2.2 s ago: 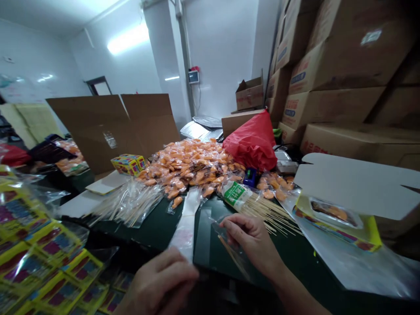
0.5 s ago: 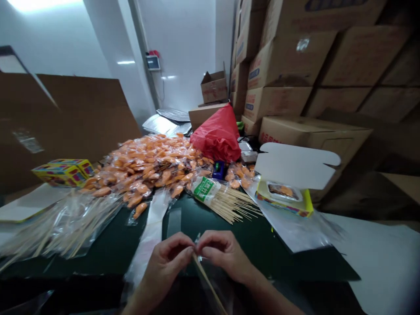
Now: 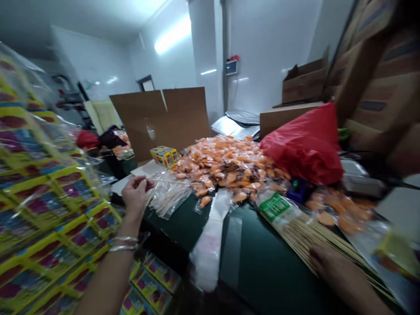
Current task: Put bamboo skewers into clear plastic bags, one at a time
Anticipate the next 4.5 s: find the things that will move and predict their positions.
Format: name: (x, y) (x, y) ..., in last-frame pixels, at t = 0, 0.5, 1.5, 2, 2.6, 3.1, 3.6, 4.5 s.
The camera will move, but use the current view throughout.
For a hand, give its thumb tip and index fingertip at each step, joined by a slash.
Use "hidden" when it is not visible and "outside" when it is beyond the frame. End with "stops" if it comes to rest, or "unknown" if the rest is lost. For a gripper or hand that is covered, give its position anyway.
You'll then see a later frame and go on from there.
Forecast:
narrow clear plastic bag: (232, 250) (232, 250) (232, 250) (232, 250) (232, 250) (232, 250) (232, 250) (235, 262)
small bunch of bamboo skewers: hidden hidden hidden hidden (278, 245) (262, 268) (279, 286) (261, 313)
left hand: (146, 181)/(146, 178) (180, 215)/(186, 212) (300, 267)/(314, 265) (179, 189)/(177, 190) (176, 185)/(177, 183) (251, 231)/(248, 228) (226, 297)/(226, 303) (241, 304)/(241, 307)
right hand: (307, 254)/(312, 264) (320, 252)/(323, 262) (302, 252)/(294, 247) unknown

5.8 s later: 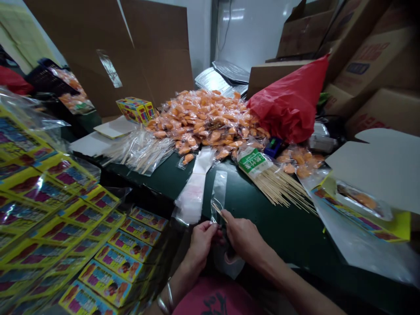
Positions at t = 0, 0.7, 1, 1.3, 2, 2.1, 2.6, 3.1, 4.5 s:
narrow clear plastic bag: (218, 198) (245, 213) (233, 172) (214, 161) (229, 201) (236, 206) (247, 219) (235, 212) (228, 221)
small bunch of bamboo skewers: (226, 222) (249, 223) (240, 173) (221, 159) (245, 210) (252, 214) (268, 231) (251, 222) (239, 225)
left hand: (220, 224)/(220, 229) (248, 230)/(246, 241) (225, 176)/(220, 181) (212, 133)/(210, 141) (249, 143)/(245, 149) (259, 165)/(254, 170) (254, 161)/(252, 170) (229, 222)/(246, 224) (218, 212)/(218, 199)
right hand: (229, 226)/(221, 213) (255, 203)/(252, 192) (260, 157)/(251, 158) (255, 165)/(246, 164) (250, 165)/(241, 167) (254, 170)/(242, 168) (265, 180)/(257, 194) (258, 180)/(244, 180) (244, 191)/(240, 199)

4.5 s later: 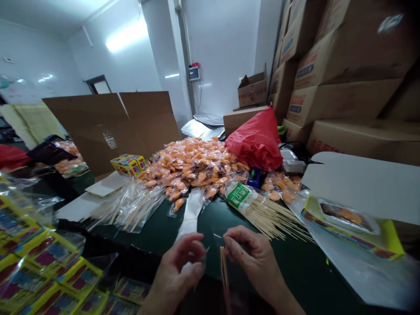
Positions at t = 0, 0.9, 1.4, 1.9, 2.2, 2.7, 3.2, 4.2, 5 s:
narrow clear plastic bag: (223, 276) (208, 270) (136, 197) hidden hidden hidden hidden hidden hidden
small bunch of bamboo skewers: (225, 280) (206, 276) (136, 199) hidden hidden hidden hidden hidden hidden
small bunch of bamboo skewers: hidden hidden hidden hidden hidden (330, 257) (247, 226) (227, 248) (228, 255)
left hand: (205, 267)/(206, 250) (220, 261)/(214, 254) (126, 200)/(122, 203) (168, 214)/(166, 207) (230, 250)/(231, 237) (293, 245)/(288, 234) (251, 221)/(254, 231) (176, 252)/(177, 253) (182, 228)/(179, 221)
right hand: (225, 239)/(224, 247) (227, 265)/(217, 263) (237, 259)/(236, 268) (272, 216)/(272, 220) (281, 217)/(281, 222) (314, 237)/(313, 247) (249, 229)/(244, 223) (224, 245)/(226, 256) (222, 247)/(227, 261)

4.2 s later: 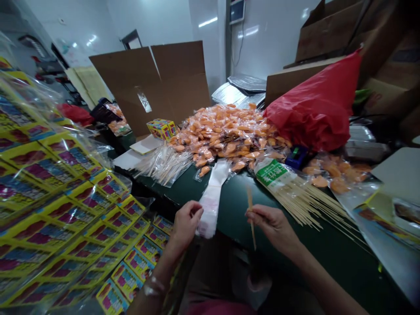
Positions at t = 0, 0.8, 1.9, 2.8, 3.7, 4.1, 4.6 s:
small bunch of bamboo skewers: (251, 218) (250, 224) (243, 230) (222, 218) (223, 219) (223, 210) (220, 210)
left hand: (199, 208)/(200, 209) (205, 190)/(203, 185) (200, 201)/(195, 194) (198, 204)/(193, 199) (207, 211)/(206, 207) (209, 209)/(208, 203) (219, 208)/(214, 203)
right hand: (248, 214)/(249, 224) (245, 216)/(248, 229) (236, 221)/(240, 234) (217, 217)/(221, 228) (218, 217)/(216, 223) (225, 210)/(224, 216) (217, 203)/(215, 193)

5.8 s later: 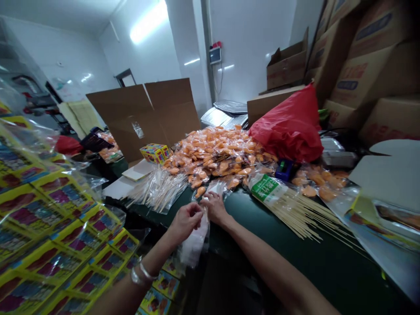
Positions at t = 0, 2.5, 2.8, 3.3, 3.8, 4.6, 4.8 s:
small bunch of bamboo skewers: hidden (288, 281) (275, 276) (287, 291) (281, 289) (276, 285) (263, 277)
narrow clear plastic bag: (204, 219) (277, 276) (268, 273) (275, 282) (270, 280) (262, 267) (254, 267)
left hand: (205, 212)/(201, 215) (241, 213)/(242, 210) (230, 208)/(235, 206) (232, 209)/(236, 214) (207, 261)/(212, 267) (186, 203)/(192, 200) (194, 233)/(196, 236)

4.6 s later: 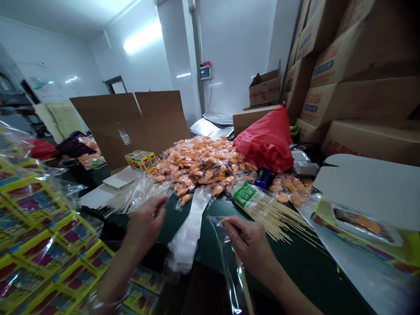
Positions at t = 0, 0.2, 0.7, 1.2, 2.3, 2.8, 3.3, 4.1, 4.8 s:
small bunch of bamboo skewers: (244, 282) (233, 275) (236, 283) (242, 285) (206, 267) hidden hidden hidden hidden
narrow clear plastic bag: (233, 267) (226, 267) (229, 271) (237, 280) (203, 265) hidden hidden hidden hidden
small bunch of bamboo skewers: hidden hidden hidden hidden hidden hidden hidden (298, 223) (329, 252)
left hand: (168, 210)/(174, 207) (173, 239)/(175, 243) (211, 213)/(210, 216) (183, 294)/(185, 301) (199, 230)/(199, 222) unknown
right hand: (225, 225)/(220, 232) (226, 223)/(223, 227) (230, 232)/(232, 236) (233, 220)/(234, 219) (212, 233)/(217, 230) (269, 223)/(266, 225) (280, 215)/(278, 218) (308, 238)/(310, 241) (340, 264)/(337, 272)

